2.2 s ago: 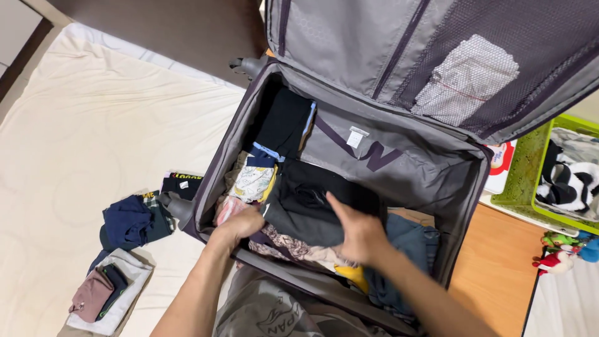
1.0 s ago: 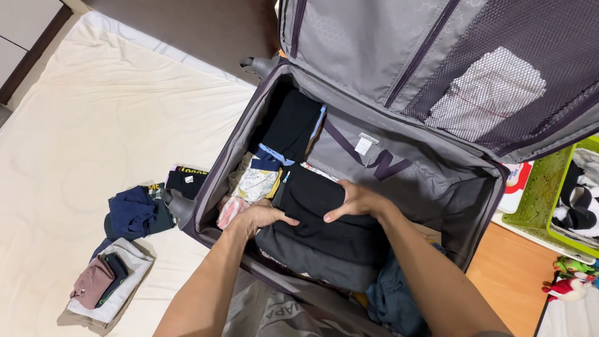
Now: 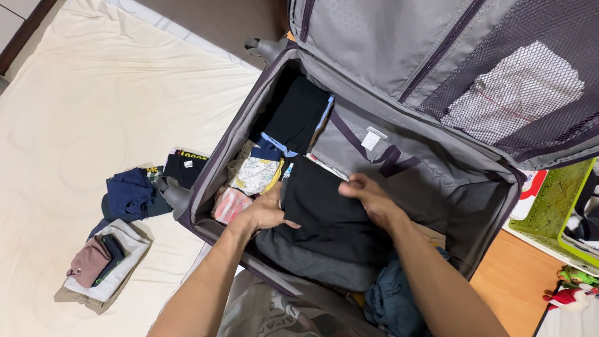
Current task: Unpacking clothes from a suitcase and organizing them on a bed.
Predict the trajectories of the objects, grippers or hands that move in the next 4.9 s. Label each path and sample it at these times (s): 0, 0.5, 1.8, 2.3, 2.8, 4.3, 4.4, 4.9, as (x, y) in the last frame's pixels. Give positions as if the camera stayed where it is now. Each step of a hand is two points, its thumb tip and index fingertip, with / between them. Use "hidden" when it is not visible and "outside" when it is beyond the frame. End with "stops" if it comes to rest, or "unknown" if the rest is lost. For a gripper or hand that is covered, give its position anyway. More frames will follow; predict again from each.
stack of black, grey and pink patterned clothes: (325, 227) (330, 240) (324, 218) (333, 222) (364, 173) (204, 116) (209, 132) (209, 132)
left hand: (298, 228)/(290, 189) (273, 239)/(269, 191) (270, 230)/(264, 214) (276, 185)/(273, 172) (292, 217)/(293, 206) (197, 247)/(209, 245) (202, 258)/(210, 253) (72, 174)/(76, 161)
right hand: (342, 196)/(347, 180) (349, 194)/(342, 199) (297, 281)/(305, 206) (315, 229)/(334, 194) (358, 225)/(366, 176) (178, 163)/(174, 119) (167, 179)/(171, 143) (132, 211)/(123, 203)

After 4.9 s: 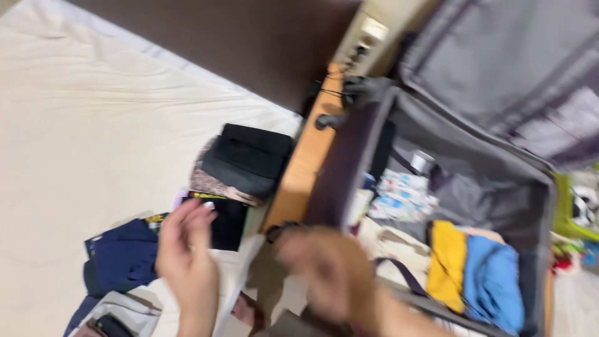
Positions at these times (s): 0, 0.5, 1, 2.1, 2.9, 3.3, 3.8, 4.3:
cream and beige folded clothes: (393, 251) (382, 277) (376, 273) (174, 160) (191, 165) stops
blue and yellow clothes stack: (473, 273) (473, 273) (473, 273) (473, 273) (468, 296) (475, 291) (471, 290) (476, 260)
left hand: (198, 218)/(195, 203) (396, 245)/(399, 231) (378, 246)/(370, 230) (148, 169)/(175, 156) (458, 281)/(425, 271) (490, 288)/(468, 271) (509, 281)/(470, 251) (510, 280)/(472, 232)
right hand: (300, 256)/(289, 248) (384, 278)/(389, 248) (388, 289)/(388, 273) (416, 197)/(414, 169) (476, 321)/(508, 296) (468, 309)/(501, 289) (485, 283)/(486, 276) (498, 254)/(476, 251)

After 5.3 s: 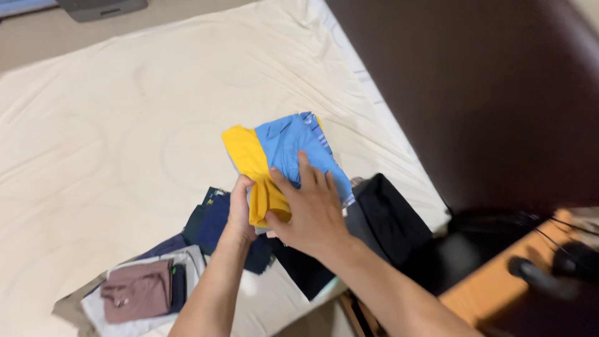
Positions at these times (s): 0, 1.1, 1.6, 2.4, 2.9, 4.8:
blue and yellow clothes stack: (285, 168) (281, 187) stops
white cartoon-print clothes: outside outside outside outside (373, 160) (332, 173)
black and light blue clothes stack: outside outside outside outside outside (487, 325)
left hand: (251, 179)/(273, 175) (441, 199)/(443, 181) outside outside (385, 170)/(371, 146) outside/(467, 287)
right hand: (267, 220)/(272, 170) (468, 222)/(463, 181) outside outside outside outside

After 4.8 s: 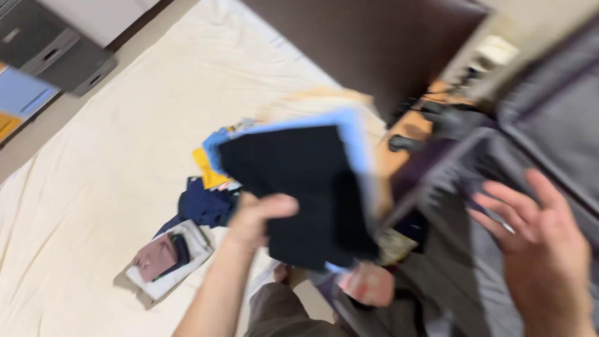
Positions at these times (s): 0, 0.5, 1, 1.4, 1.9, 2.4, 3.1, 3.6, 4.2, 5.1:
black and light blue clothes stack: (304, 187) (231, 248) (241, 258) stops
white, yellow and navy clothes stack: (400, 242) (400, 242) (400, 242) (400, 242) (417, 242) (510, 233) (182, 293) (205, 283) (230, 296) (230, 296)
pink and maroon clothes stack: (367, 284) (367, 284) (367, 284) (367, 284) (367, 284) (367, 284) (367, 284) (367, 284) (367, 284) (394, 290)
left hand: (289, 206)/(297, 169) (222, 250)/(232, 245) (231, 254)/(206, 258) (274, 130)/(263, 110) (427, 224)/(433, 211) (415, 228)/(397, 170) (189, 293)/(184, 281) (215, 280)/(201, 275) (199, 241)/(176, 239) (406, 254)/(411, 241)

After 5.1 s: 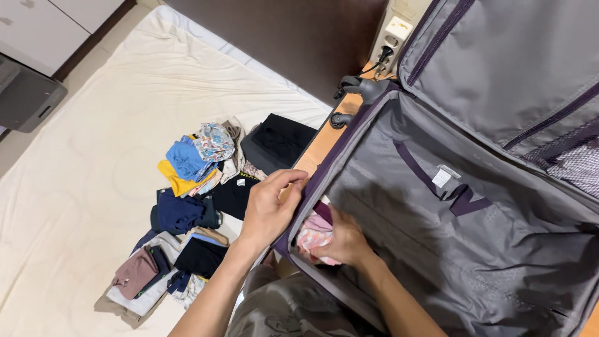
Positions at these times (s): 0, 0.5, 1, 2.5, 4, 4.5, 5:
pink and maroon clothes stack: (318, 234) (317, 230) (373, 198) (214, 225) (211, 214) (232, 220) (226, 230)
small pale pink garment: hidden hidden (308, 234) (316, 223) hidden hidden hidden
left hand: (301, 185)/(306, 174) (289, 182)/(294, 172) (265, 186)/(269, 171) (206, 226)/(208, 202) (215, 214)/(201, 215) (228, 218)/(221, 220) (195, 189)/(178, 180)
right hand: (314, 252)/(332, 203) (309, 242)/(332, 201) (386, 193)/(390, 181) (317, 225)/(324, 215) (299, 230)/(301, 194) unknown

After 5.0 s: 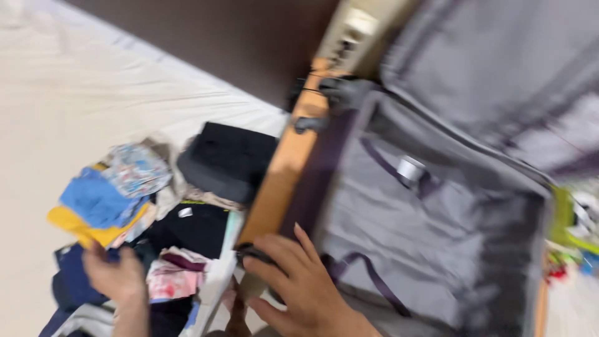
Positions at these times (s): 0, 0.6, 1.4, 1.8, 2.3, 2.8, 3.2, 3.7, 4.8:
purple suitcase strap with buckle: (360, 262) (367, 274) (387, 298) outside outside (389, 307) (389, 307) (389, 307) hidden
purple suitcase strap: (416, 182) (416, 182) (416, 182) (416, 182) (416, 182) (416, 182) (416, 182) (402, 177) hidden
left hand: (130, 249)/(102, 244) (368, 287)/(366, 260) (404, 313)/(398, 311) outside outside outside/(465, 335) outside/(423, 312) (384, 320)/(375, 287) outside
right hand: (261, 292)/(258, 253) (385, 308)/(380, 292) (446, 320)/(432, 313) outside outside outside (434, 253)/(429, 232) (397, 205)/(397, 177) outside

